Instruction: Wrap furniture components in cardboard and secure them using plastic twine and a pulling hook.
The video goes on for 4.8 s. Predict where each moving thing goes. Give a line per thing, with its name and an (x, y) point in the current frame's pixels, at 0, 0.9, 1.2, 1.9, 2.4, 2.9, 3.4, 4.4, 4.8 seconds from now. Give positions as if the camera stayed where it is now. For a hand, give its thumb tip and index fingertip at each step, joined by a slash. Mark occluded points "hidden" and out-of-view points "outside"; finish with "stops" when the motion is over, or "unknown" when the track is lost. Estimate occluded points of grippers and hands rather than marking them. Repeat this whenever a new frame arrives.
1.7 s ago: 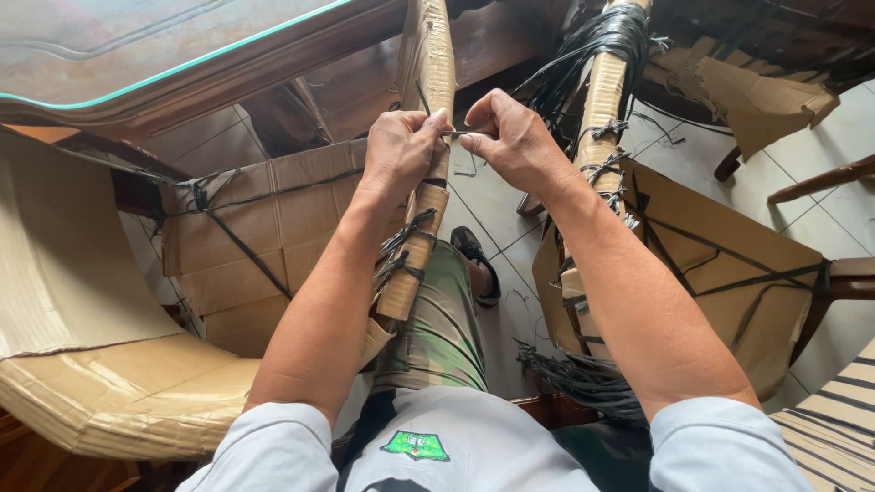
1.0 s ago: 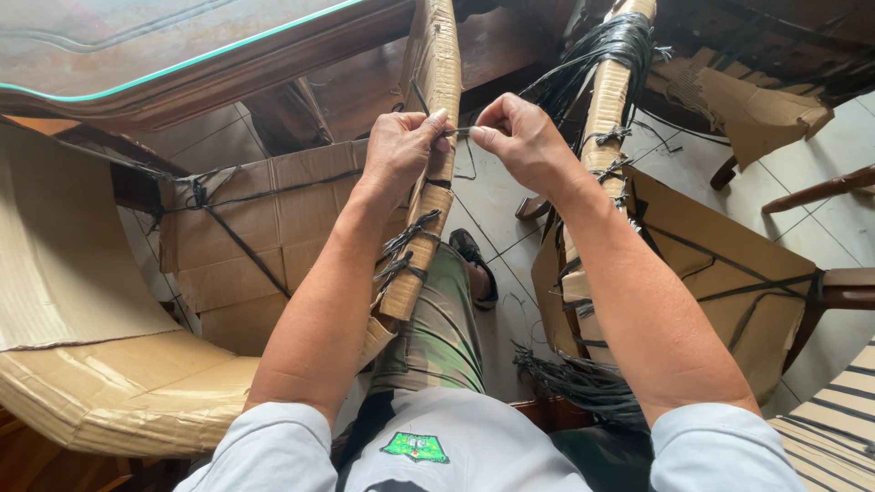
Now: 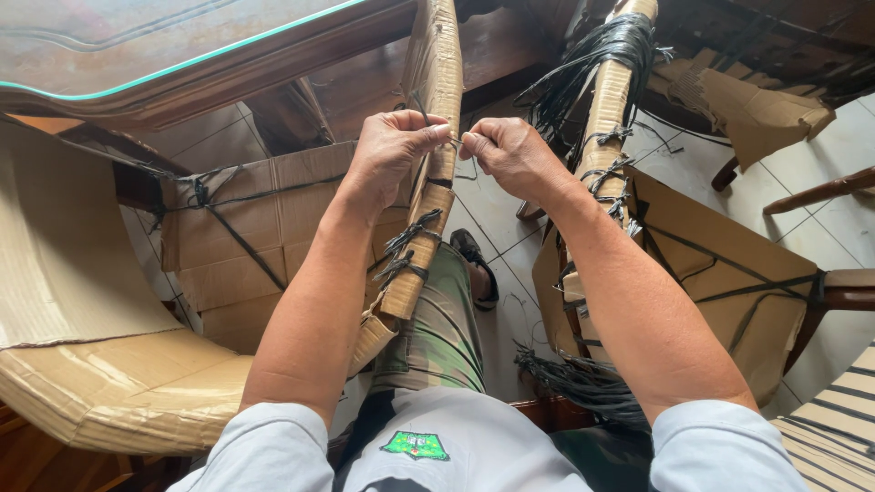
black plastic twine strand: (453, 142) (452, 140) (456, 139) (454, 140) (453, 142) (439, 154) stops
left hand: (452, 131)/(443, 122) (448, 122)/(444, 124) (459, 125)/(459, 129) (434, 139)/(440, 138) (371, 116)/(355, 100) (669, 208)/(627, 235) (648, 191)/(610, 216) (645, 180)/(638, 136) (637, 172)/(632, 132)
right hand: (465, 137)/(463, 160) (474, 116)/(462, 125) (465, 137)/(449, 116) (486, 150)/(475, 145) (502, 155)/(488, 140) (498, 182)/(490, 184) (490, 190)/(491, 190) (558, 43)/(552, 41) (567, 46)/(577, 49)

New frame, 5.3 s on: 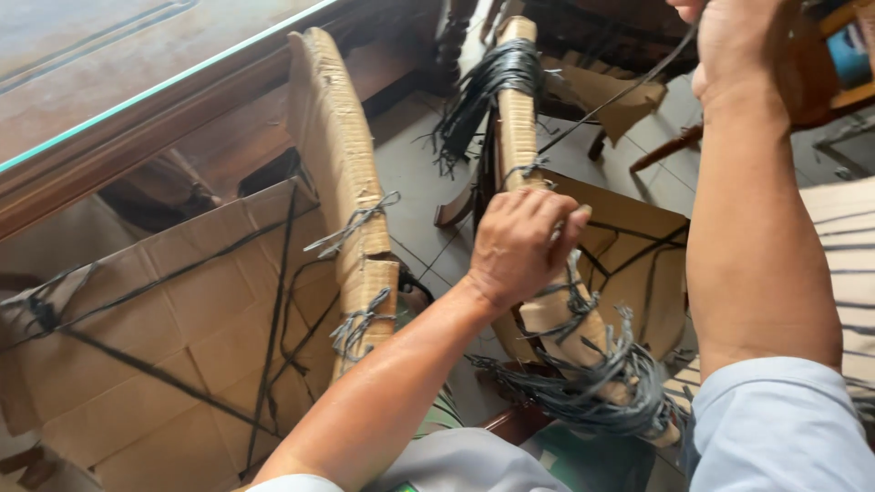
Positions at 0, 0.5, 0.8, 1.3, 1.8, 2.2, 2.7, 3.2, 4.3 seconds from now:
black plastic twine strand: (629, 87) (556, 188) (564, 173) (578, 165) (667, 164) (465, 181) (346, 263) (333, 246) (349, 143)
left hand: (581, 214)/(577, 208) (551, 170)/(567, 196) (497, 164)/(519, 180) (482, 152)/(506, 180) (551, 166)/(556, 181) (335, 124)/(355, 160) (339, 253)/(347, 266) (314, 228)/(322, 247) (353, 163)/(353, 184)
right hand: outside (554, 203)/(548, 213) (631, 167)/(615, 182) (666, 157)/(647, 170) (795, 162)/(766, 180) (591, 229)/(575, 243) (405, 237)/(398, 242) (386, 231)/(394, 236) (392, 165)/(406, 174)

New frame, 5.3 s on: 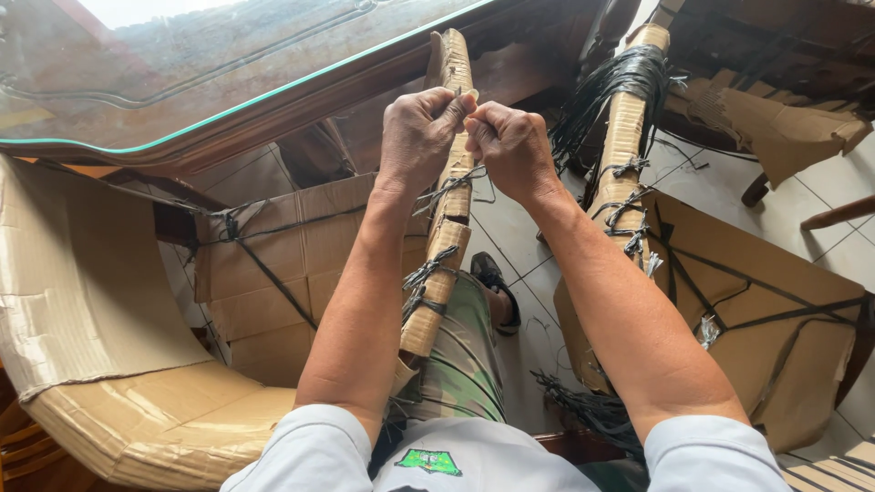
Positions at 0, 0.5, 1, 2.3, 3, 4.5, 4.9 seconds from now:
black plastic twine strand: (466, 107) (464, 139) (470, 125) (478, 135) (462, 131) (449, 149) (455, 154)
left hand: (475, 99)/(470, 112) (467, 97)/(467, 84) (462, 127)/(462, 137) (471, 131)/(468, 149) (463, 126)/(460, 143) (441, 127)/(442, 143) (441, 120)/(431, 133)
right hand: (471, 124)/(465, 132) (469, 129)/(464, 135) (488, 118)/(492, 113) (492, 121)/(499, 143) (473, 135)/(479, 123) (464, 149)/(454, 139) (468, 147)/(463, 154)

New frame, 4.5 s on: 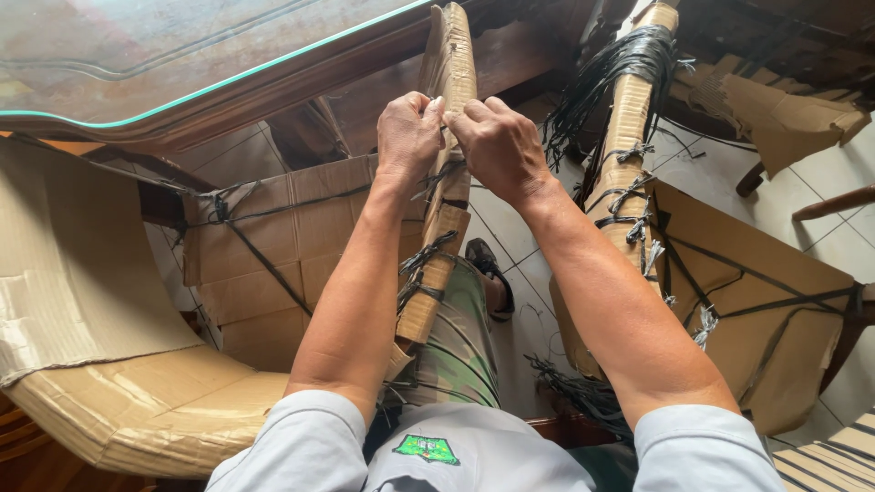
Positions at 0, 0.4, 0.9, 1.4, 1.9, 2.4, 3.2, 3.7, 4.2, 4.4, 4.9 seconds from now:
black plastic twine strand: (446, 126) (452, 131) (455, 124) (460, 131) (450, 127) (455, 130) (464, 129) (481, 119) (482, 126) (476, 124) (473, 123)
left hand: (438, 103)/(439, 120) (438, 95)/(428, 109) (453, 136)/(452, 137) (428, 126)/(430, 134) (401, 89)/(404, 104) (387, 95)/(367, 97) (443, 89)/(449, 95) (479, 117)/(476, 118) (476, 131)/(472, 134) (472, 126)/(476, 126) (470, 124)/(463, 112)
right hand: (462, 125)/(452, 115) (466, 124)/(460, 131) (464, 117)/(457, 125) (489, 132)/(488, 142) (471, 122)/(471, 136) (489, 127)/(489, 141) (488, 125)/(492, 142) (488, 112)/(491, 123) (488, 108)/(489, 114) (484, 116)/(475, 124) (497, 112)/(493, 131)

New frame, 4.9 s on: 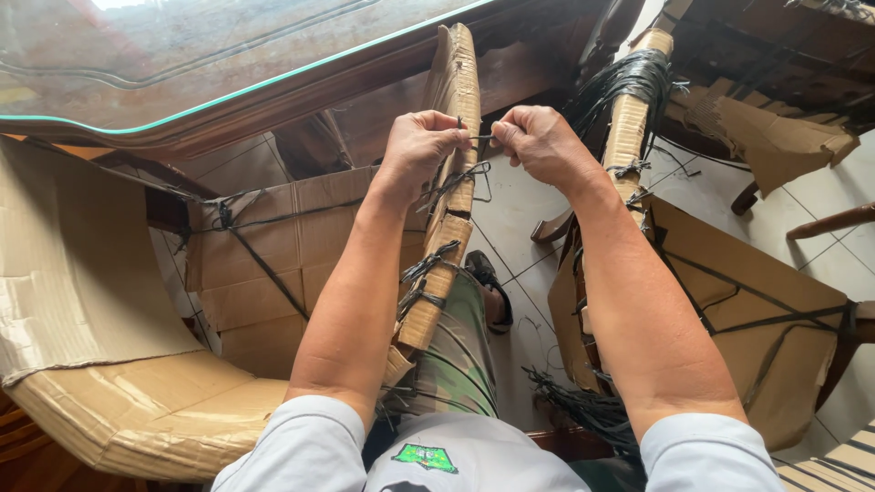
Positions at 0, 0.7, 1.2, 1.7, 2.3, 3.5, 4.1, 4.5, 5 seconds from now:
left hand: (474, 137)/(467, 126) (460, 148)/(472, 134) (460, 141)/(457, 127) (460, 142)/(469, 120) (461, 132)/(472, 128) (462, 136)/(471, 134) (452, 145)/(450, 144) (443, 128)/(448, 137) (523, 104)/(520, 114)
right hand: (500, 127)/(496, 145) (487, 144)/(484, 157) (485, 150)/(487, 166) (477, 152)/(480, 164) (489, 130)/(474, 123) (483, 142)/(476, 136) (489, 147)/(482, 142) (494, 155)/(480, 138) (504, 103)/(501, 121)

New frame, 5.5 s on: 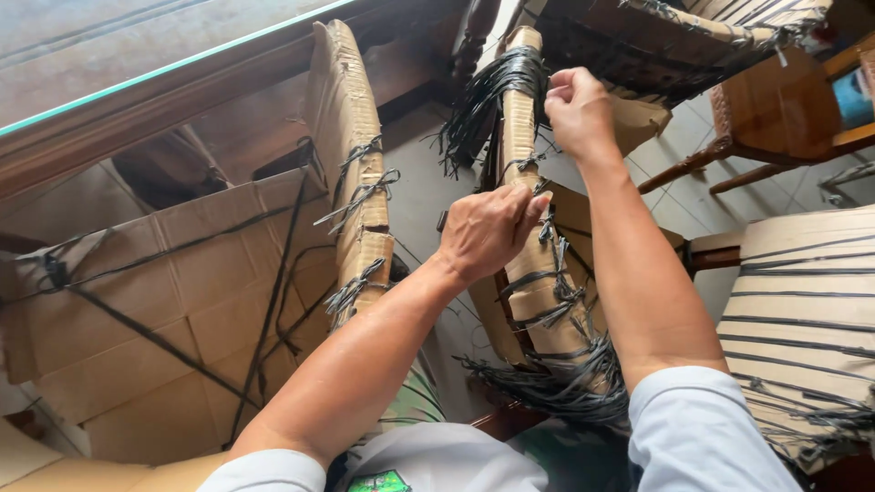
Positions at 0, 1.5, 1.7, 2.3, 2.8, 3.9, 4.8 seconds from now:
black plastic twine strand: hidden (487, 113) (482, 137) (425, 85) (369, 99) (347, 62) (403, 91)
left hand: (544, 199)/(517, 214) (484, 142)/(485, 170) (494, 146)/(492, 174) (369, 62)/(367, 99) (120, 2)/outside (256, 28)/(269, 63) (372, 90)/(366, 127)
right hand: (554, 100)/(552, 84) (574, 43)/(578, 6) (475, 110)/(463, 83) (473, 90)/(470, 116) (458, 93)/(457, 119) (511, 61)/outside (441, 76)/(431, 113)

